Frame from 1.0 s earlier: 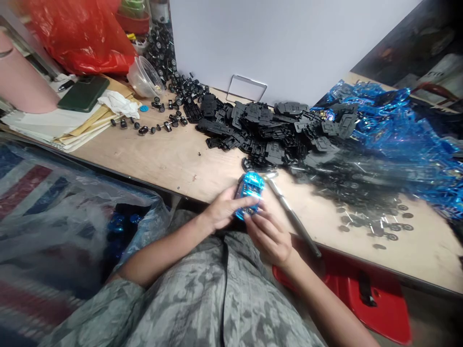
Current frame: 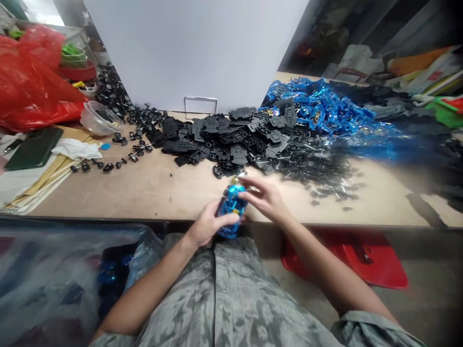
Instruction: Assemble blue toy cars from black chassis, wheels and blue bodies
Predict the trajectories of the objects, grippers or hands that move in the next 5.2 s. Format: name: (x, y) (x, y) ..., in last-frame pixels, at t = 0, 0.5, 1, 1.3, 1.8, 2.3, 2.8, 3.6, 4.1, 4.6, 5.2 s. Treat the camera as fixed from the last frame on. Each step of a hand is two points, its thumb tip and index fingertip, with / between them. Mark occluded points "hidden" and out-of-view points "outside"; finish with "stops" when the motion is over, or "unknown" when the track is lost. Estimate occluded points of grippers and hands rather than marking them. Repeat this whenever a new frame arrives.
shiny blue toy car: (232, 210) (234, 200) (238, 200) (235, 199) (234, 200) (235, 200) (233, 202) (232, 201) (221, 202) (220, 202) (225, 206)
left hand: (242, 216)/(240, 205) (221, 188)/(240, 186) (222, 190)/(241, 190) (222, 189)/(241, 187) (216, 185)/(241, 184) (220, 185)/(243, 186) (219, 187)/(244, 191) (222, 187)/(243, 194) (228, 193)/(232, 198) (222, 212)/(223, 197) (229, 213)/(226, 202)
right hand: (238, 194)/(236, 181) (235, 230)/(228, 205) (243, 230)/(232, 215) (240, 228)/(227, 215) (242, 230)/(227, 213) (247, 230)/(233, 212) (238, 234)/(226, 217) (233, 228)/(220, 217) (236, 216)/(238, 185) (229, 208)/(229, 196) (230, 213)/(228, 204)

